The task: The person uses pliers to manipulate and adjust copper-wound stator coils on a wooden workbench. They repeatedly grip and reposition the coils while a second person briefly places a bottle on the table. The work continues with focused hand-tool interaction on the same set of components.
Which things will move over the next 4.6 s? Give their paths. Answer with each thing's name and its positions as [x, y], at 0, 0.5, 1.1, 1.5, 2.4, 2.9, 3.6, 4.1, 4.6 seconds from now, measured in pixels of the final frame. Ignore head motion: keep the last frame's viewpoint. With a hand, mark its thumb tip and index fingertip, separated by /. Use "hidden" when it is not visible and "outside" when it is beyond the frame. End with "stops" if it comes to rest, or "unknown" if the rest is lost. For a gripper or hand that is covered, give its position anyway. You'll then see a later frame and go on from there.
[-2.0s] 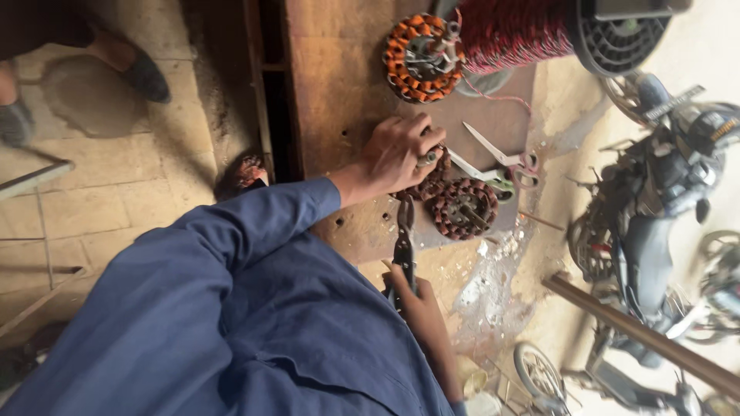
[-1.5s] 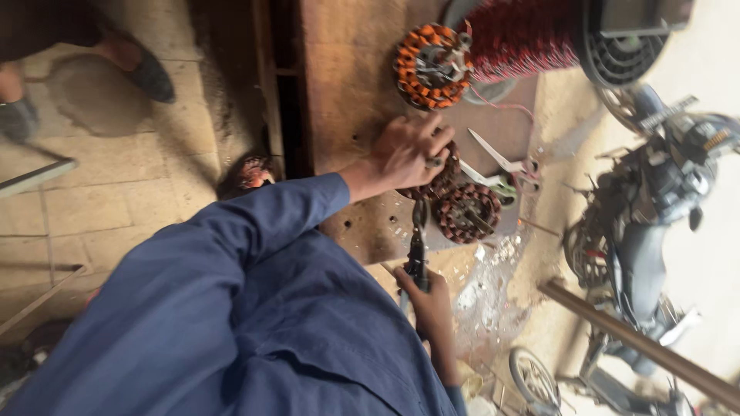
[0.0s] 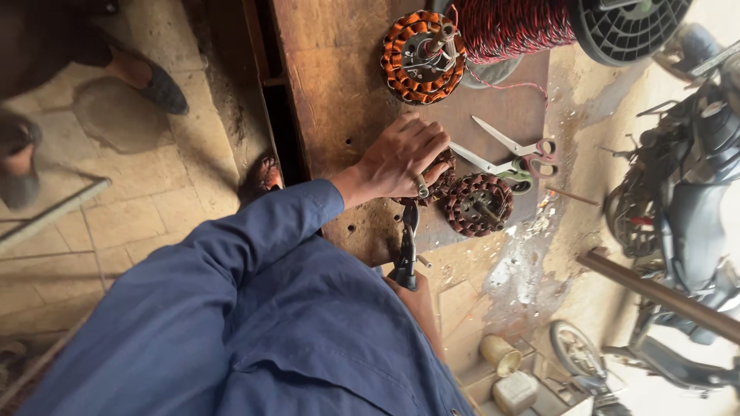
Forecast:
black-handled metal snips: [407, 248] [402, 245] [408, 250] [401, 251] [418, 246] [416, 241] [410, 249] [425, 251] [420, 250]
left hand: [444, 164]/[442, 137] [445, 157]/[439, 133] [442, 155]/[439, 131] [444, 158]/[440, 132] [445, 161]/[443, 137] [444, 165]/[444, 140] [445, 151]/[440, 127] [446, 154]/[436, 133] [445, 155]/[431, 126]
right hand: [386, 277]/[391, 281] [387, 261]/[389, 276] [388, 267]/[390, 276] [383, 273]/[401, 274] [414, 268]/[399, 283] [394, 264]/[407, 283] [392, 271]/[402, 282] [397, 271]/[412, 286] [394, 274]/[404, 286]

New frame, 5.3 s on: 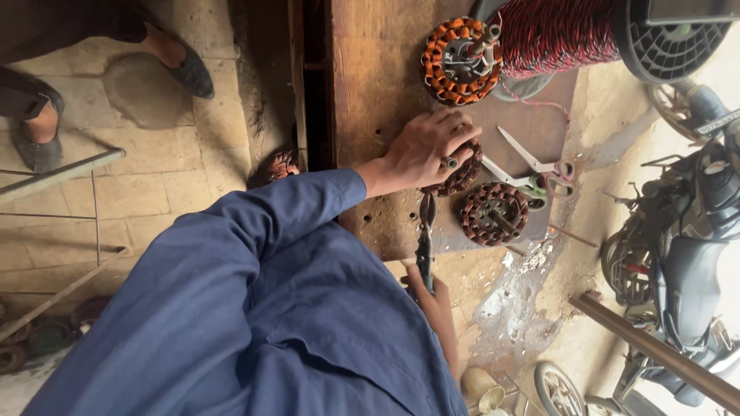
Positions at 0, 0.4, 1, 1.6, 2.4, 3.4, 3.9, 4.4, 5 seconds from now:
black-handled metal snips: [425, 246] [422, 249] [421, 250] [428, 253] [429, 249] [432, 262] [441, 257] [432, 248] [417, 259]
right hand: [412, 271]/[403, 279] [403, 284]/[405, 278] [402, 261]/[404, 280] [411, 271]/[416, 293] [406, 262]/[413, 273] [437, 273]/[405, 282] [437, 267]/[415, 283] [410, 267]/[416, 273] [401, 274]/[398, 277]

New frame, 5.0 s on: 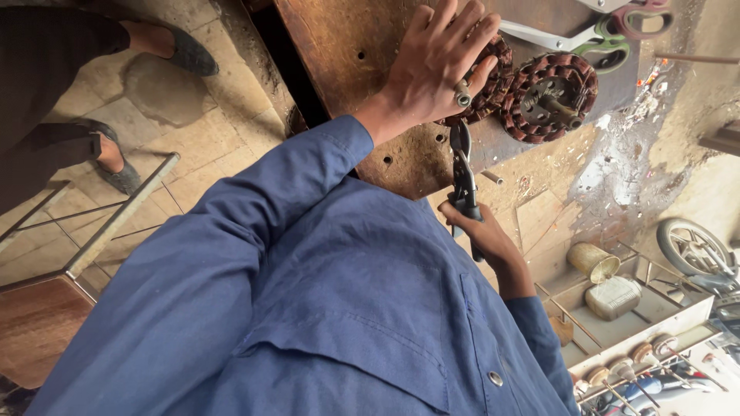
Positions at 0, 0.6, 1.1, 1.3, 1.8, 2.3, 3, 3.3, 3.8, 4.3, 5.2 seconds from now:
black-handled metal snips: [464, 185] [453, 180] [454, 176] [451, 175] [450, 175] [446, 175] [461, 175] [448, 159] [447, 178] [447, 165] [458, 177]
dark brown copper-wound stator: [468, 77] [466, 80] [466, 80] [465, 79] [462, 72] [460, 68] [461, 68] [461, 62] [457, 62] [460, 55] [452, 59]
left hand: [487, 57]/[486, 18] [488, 62]/[487, 27] [489, 58]/[488, 25] [487, 56]/[487, 23] [487, 41]/[483, 12] [483, 39]/[478, 6] [484, 42]/[481, 5] [481, 44]/[481, 9] [489, 39]/outside [485, 34]/outside [469, 21]/outside
right hand: [447, 208]/[447, 209] [425, 216]/[436, 211] [433, 202]/[439, 218] [434, 196]/[437, 216] [431, 193]/[437, 207] [440, 195]/[439, 207] [459, 190]/[446, 209] [433, 183]/[439, 204] [427, 195]/[443, 211] [431, 192]/[435, 213] [453, 193]/[444, 218]

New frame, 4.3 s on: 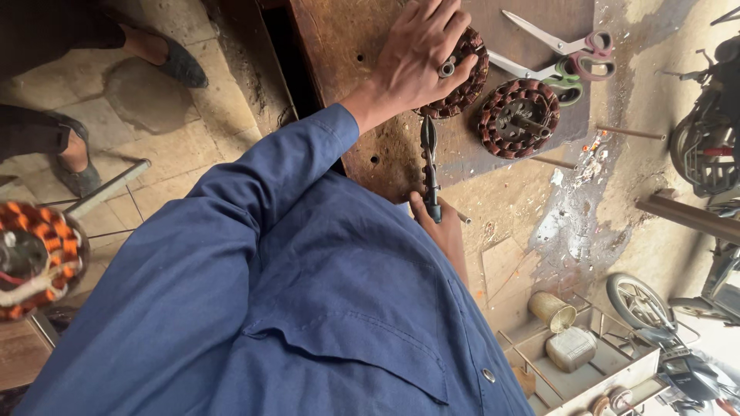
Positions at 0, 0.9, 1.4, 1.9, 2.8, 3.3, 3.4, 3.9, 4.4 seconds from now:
black-handled metal snips: [430, 173] [440, 183] [435, 183] [430, 186] [430, 190] [439, 187] [441, 189] [443, 185] [437, 178]
dark brown copper-wound stator: [446, 73] [438, 79] [440, 89] stops
left hand: [469, 57]/[458, 19] [454, 48]/[445, 15] [457, 69]/[450, 37] [462, 72]/[455, 42] [457, 67]/[446, 33] [456, 66]/[445, 33] [457, 65]/[446, 33] [457, 64]/[446, 31] [462, 71]/[447, 32]
right hand: [415, 197]/[416, 220] [436, 196]/[425, 223] [415, 215]/[423, 220] [414, 198]/[420, 216] [412, 210]/[420, 228] [424, 211]/[425, 230] [430, 213]/[428, 229] [444, 205]/[430, 221] [417, 203]/[426, 221]

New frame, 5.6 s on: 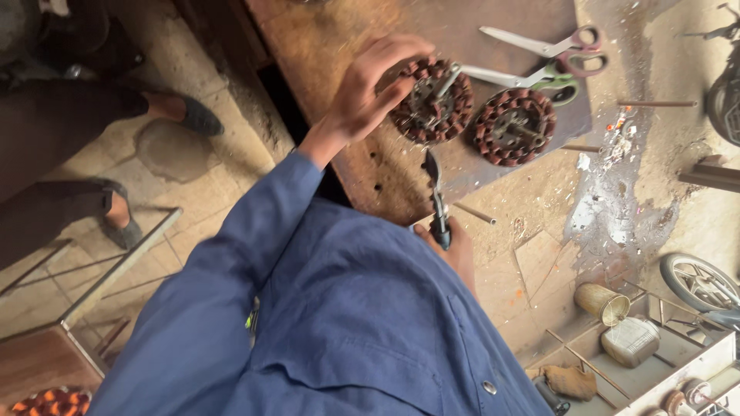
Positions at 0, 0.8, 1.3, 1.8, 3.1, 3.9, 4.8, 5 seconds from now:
dark brown copper-wound stator: [430, 101] [428, 101] [429, 106] [431, 106] [436, 120] stops
left hand: [402, 86]/[422, 54] [442, 90]/[447, 79] [452, 130]/[461, 79] [456, 118]/[460, 75] [415, 126]/[414, 74] [421, 151]/[440, 68] [420, 118]/[427, 74] [427, 118]/[431, 64]
right hand: [416, 226]/[435, 234] [429, 221]/[428, 240] [459, 202]/[421, 233] [461, 213]/[435, 238] [451, 221]/[423, 242] [447, 214]/[414, 229] [460, 203]/[415, 225] [449, 203]/[412, 227]

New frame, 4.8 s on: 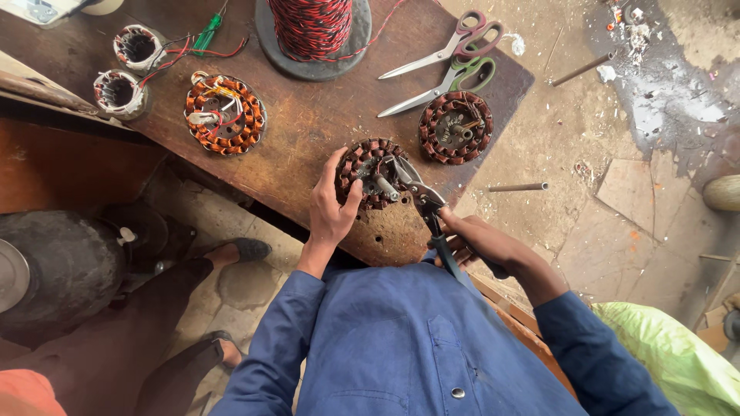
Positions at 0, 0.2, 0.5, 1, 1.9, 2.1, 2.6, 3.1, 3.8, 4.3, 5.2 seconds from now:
black-handled metal snips: [434, 210] [430, 211] [421, 209] [423, 206] [430, 205] [425, 206] [436, 197] [438, 191] [431, 204] [437, 196] [432, 218]
left hand: [359, 179]/[343, 147] [364, 175]/[339, 140] [366, 175]/[350, 138] [365, 175]/[349, 137] [362, 173]/[346, 136] [363, 171]/[347, 135] [365, 174]/[350, 137] [361, 173]/[348, 137] [362, 173]/[350, 138] [364, 174]/[351, 136] [359, 166]/[364, 129]
right hand: [448, 210]/[435, 247] [441, 215]/[435, 250] [427, 213]/[423, 242] [414, 229]/[424, 240] [423, 229]/[424, 243] [424, 236]/[428, 247] [434, 221]/[443, 233] [443, 225]/[456, 221] [428, 231]/[436, 241] [434, 222]/[442, 230] [439, 256]/[454, 231]

